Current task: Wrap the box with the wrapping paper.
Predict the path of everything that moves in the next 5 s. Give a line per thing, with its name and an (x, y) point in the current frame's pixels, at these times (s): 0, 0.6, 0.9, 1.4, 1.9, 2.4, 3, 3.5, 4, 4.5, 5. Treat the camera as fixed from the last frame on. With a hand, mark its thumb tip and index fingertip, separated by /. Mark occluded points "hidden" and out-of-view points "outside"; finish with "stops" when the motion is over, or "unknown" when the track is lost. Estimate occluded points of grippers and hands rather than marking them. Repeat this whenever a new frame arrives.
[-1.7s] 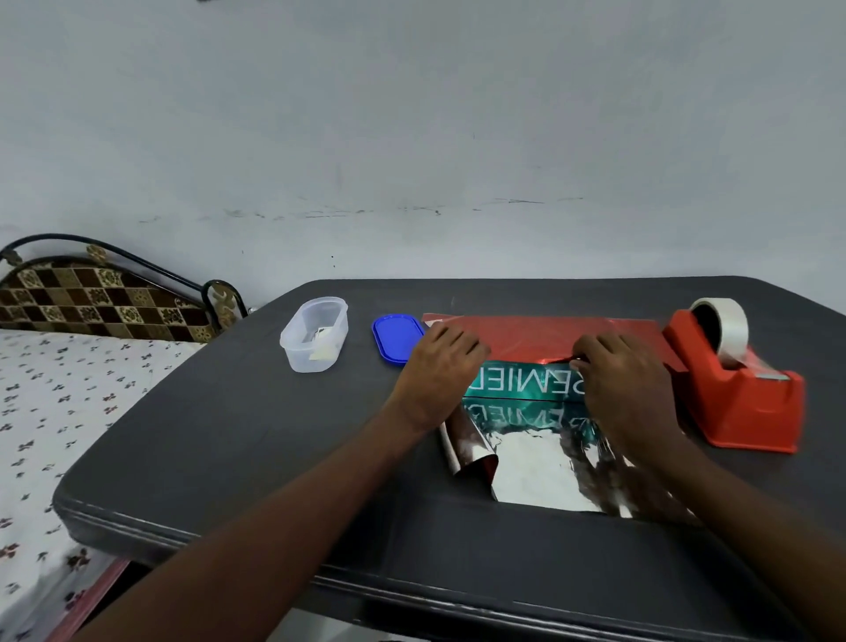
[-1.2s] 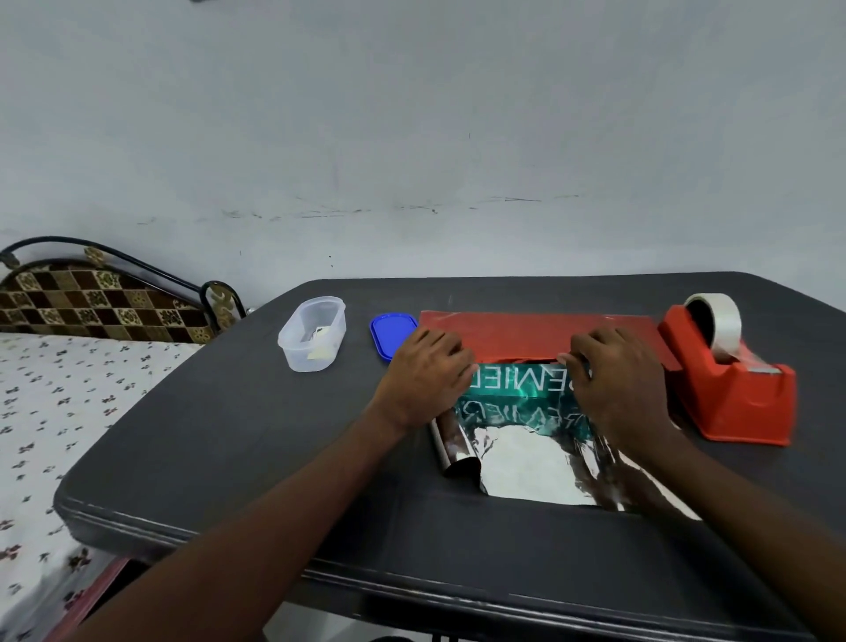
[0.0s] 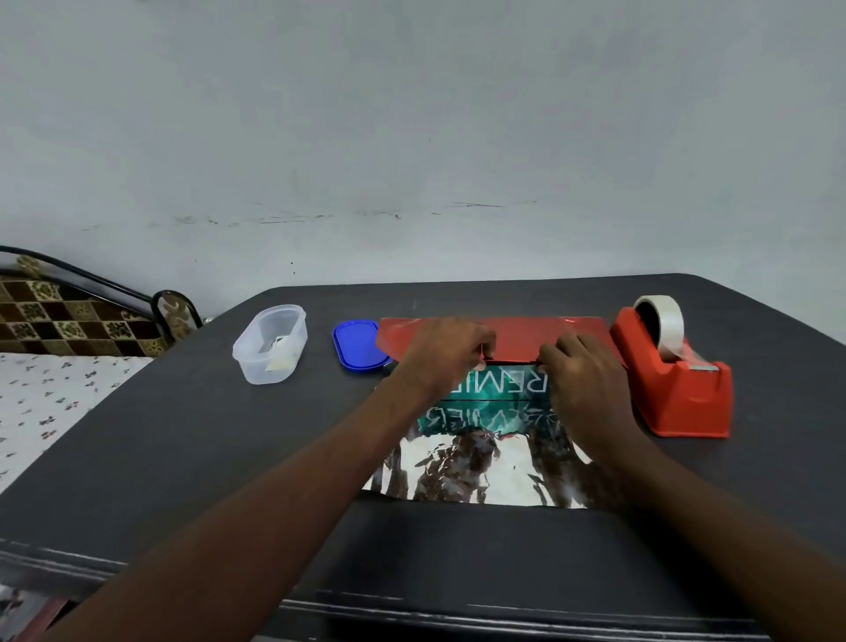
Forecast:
green Premier box: (478, 380) (478, 375) (479, 374) (484, 374) (479, 373) (475, 377) (476, 375) (485, 375) (497, 365) (502, 368) (504, 367)
red and silver foil wrapping paper: (502, 416) (501, 408) (502, 406) (507, 406) (502, 406) (498, 409) (498, 407) (507, 406) (509, 393) (513, 397) (516, 395)
left hand: (487, 351)/(492, 347) (491, 339)/(490, 338) (494, 348)/(488, 346) (484, 352)/(482, 351) (440, 370)/(442, 348) (404, 380)/(424, 373) (451, 336)/(439, 344) (486, 343)/(495, 344) stops
right hand: (564, 368)/(552, 363) (549, 369)/(547, 365) (542, 372)/(543, 365) (539, 358)/(537, 353) (548, 359)/(541, 359) (543, 361)/(538, 361) (542, 358)/(539, 360) (542, 359)/(539, 355) (554, 340)/(543, 340) (692, 335)/(705, 337) (689, 356)/(699, 355)

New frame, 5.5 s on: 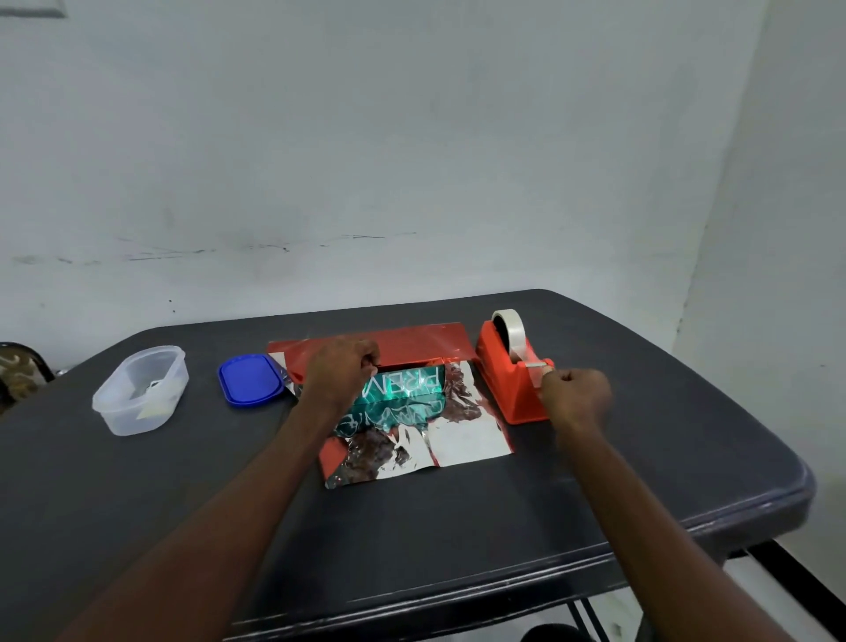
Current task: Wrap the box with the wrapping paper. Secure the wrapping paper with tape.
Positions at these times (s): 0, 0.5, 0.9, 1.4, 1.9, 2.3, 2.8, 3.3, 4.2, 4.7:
green Premier box: (389, 385) (388, 384) (393, 386) (371, 390) (374, 390) (377, 389) (380, 388) (383, 389) (419, 382) (420, 381)
red and silver foil wrapping paper: (399, 410) (400, 409) (401, 410) (393, 353) (390, 360) (379, 360) (380, 358) (391, 414) (419, 410) (422, 410)
piece of clear tape: (538, 376) (537, 376) (497, 379) (384, 365) (384, 378) (379, 367) (382, 367) hidden hidden hidden
left hand: (375, 368)/(377, 363) (374, 369)/(376, 365) (380, 369)/(382, 365) (371, 370)/(374, 365) (371, 368)/(372, 366) (371, 364)/(372, 359) (372, 369)/(382, 358) (367, 371)/(370, 363) (426, 389)/(406, 341) (423, 392)/(408, 341)
right hand: (546, 374)/(539, 390) (543, 374)/(538, 384) (504, 382)/(498, 390) (381, 364)/(388, 376) (385, 383)/(398, 398) (401, 370)/(390, 364) (399, 367)/(389, 361) (467, 342)/(468, 360) (532, 349)/(537, 348) (546, 386)/(541, 391)

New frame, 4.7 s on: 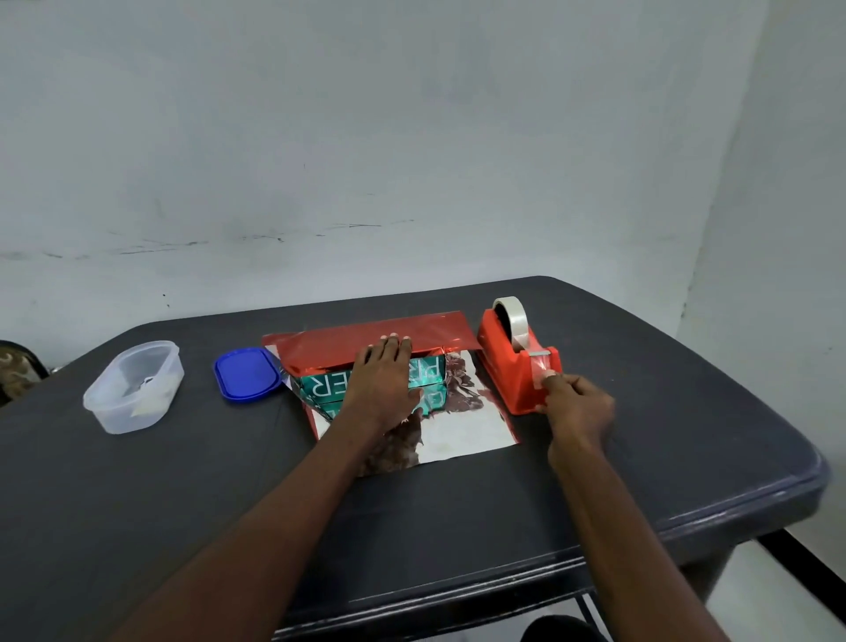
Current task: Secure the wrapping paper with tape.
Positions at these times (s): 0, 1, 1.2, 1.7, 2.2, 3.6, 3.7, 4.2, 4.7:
green Premier box: (420, 372) (386, 378) (383, 378) (379, 380) (384, 379) (379, 380) (378, 379) (382, 377) (369, 376)
red and silver foil wrapping paper: (423, 402) (395, 400) (392, 400) (389, 403) (394, 402) (390, 402) (388, 402) (391, 401) (377, 349)
piece of clear tape: (542, 371) (417, 355) (410, 357) (418, 358) (410, 357) (411, 356) (411, 356) hidden hidden
left hand: (424, 384)/(407, 331) (375, 352)/(375, 351) (372, 352)/(372, 347) (365, 355)/(371, 351) (370, 355)/(376, 349) (361, 361)/(372, 352) (359, 362)/(370, 351) (359, 362)/(371, 352) (502, 376)/(476, 303)
right hand: (551, 375)/(546, 380) (412, 362)/(431, 363) (410, 362)/(425, 360) (420, 353)/(444, 347) (404, 354)/(412, 334) (423, 358)/(413, 353) (429, 362)/(412, 353) (467, 335)/(457, 331) (540, 348)/(544, 349)

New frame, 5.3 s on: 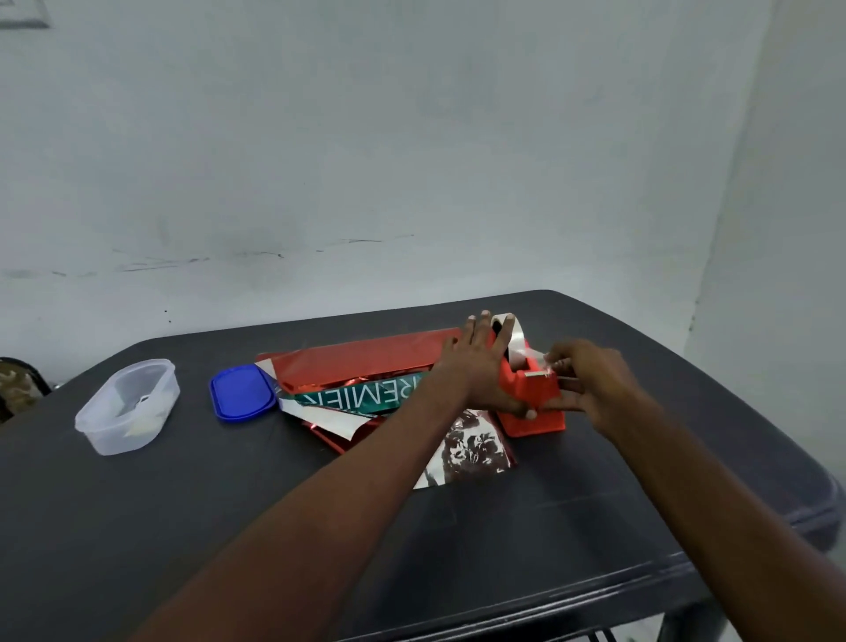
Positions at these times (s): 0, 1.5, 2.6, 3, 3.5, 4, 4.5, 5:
green Premier box: (370, 394) (377, 400) (345, 406) (339, 407) (355, 406) (359, 404) (356, 405) (351, 407)
red and silver foil wrapping paper: (379, 367) (388, 427) (366, 431) stops
piece of clear tape: hidden (381, 357) (327, 388) (325, 391) (335, 390) (335, 388) (342, 384) (336, 388)
left hand: (532, 416)/(508, 314) (359, 377)/(370, 372) (306, 389)/(312, 384) (304, 391)/(309, 388) (327, 387)/(307, 389) (316, 394)/(308, 392) (320, 402)/(332, 365) (304, 397)/(317, 381)
right hand: (546, 364)/(545, 364) (380, 348)/(387, 353) (335, 390)/(339, 384) (330, 395)/(337, 372) (357, 398)/(355, 379) (346, 390)/(350, 383) stops

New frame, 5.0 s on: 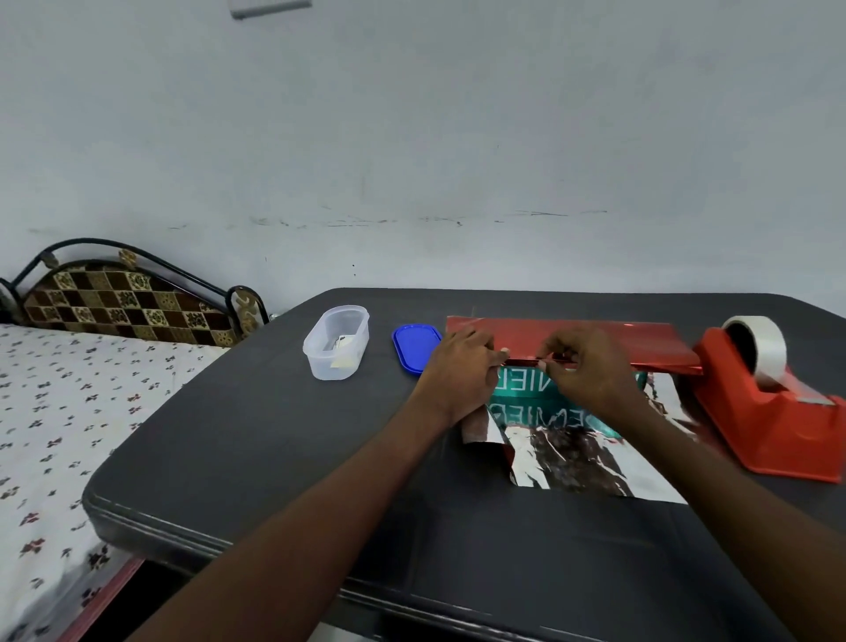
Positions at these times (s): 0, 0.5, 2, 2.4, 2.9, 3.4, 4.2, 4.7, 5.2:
green Premier box: (541, 383) (538, 379) (581, 438) hidden hidden hidden hidden hidden hidden
red and silver foil wrapping paper: (568, 416) (582, 351) (564, 382) (549, 397) (540, 404) (541, 404) (550, 418) (549, 420) (539, 425)
left hand: (494, 362)/(505, 348) (487, 361)/(501, 348) (509, 363)/(496, 351) (520, 330)/(515, 316) (519, 347)/(505, 365) (516, 348)/(505, 370) (515, 353)/(488, 376) (501, 346)/(481, 371) (498, 359)/(473, 367)
right hand: (542, 365)/(540, 356) (555, 384)/(549, 354) (579, 348)/(573, 359) (566, 357)/(549, 370) (551, 356)/(570, 364) (662, 334)/(687, 352) (571, 359)/(584, 386) (575, 367)/(582, 380) (531, 364)/(550, 385)

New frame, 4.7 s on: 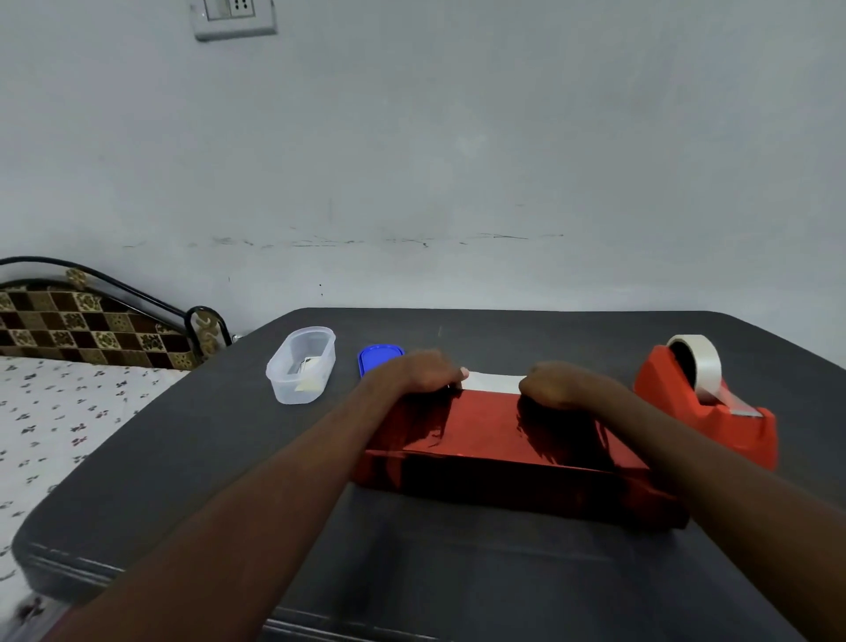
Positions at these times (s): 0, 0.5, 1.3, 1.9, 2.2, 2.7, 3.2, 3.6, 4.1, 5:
red and silver foil wrapping paper: (509, 441) (499, 446) (508, 445) (502, 426) (507, 419) (513, 447) (527, 426) (517, 411) (509, 418) (520, 412)
left hand: (463, 369)/(444, 394) (460, 381)/(436, 390) (458, 391)/(463, 374) (465, 347)/(459, 340) (455, 347)/(459, 347) (459, 445)/(448, 423) (468, 433)/(461, 406) (472, 421)/(464, 404) (449, 366)/(434, 380) (408, 375)/(399, 366)
right hand: (533, 387)/(539, 400) (490, 387)/(508, 407) (491, 392)/(503, 403) (494, 398)/(521, 354) (525, 379)/(550, 296) (526, 446)/(543, 452) (540, 448)/(542, 408) (515, 401)/(524, 370) (511, 407)/(512, 387) (498, 407)/(510, 388)

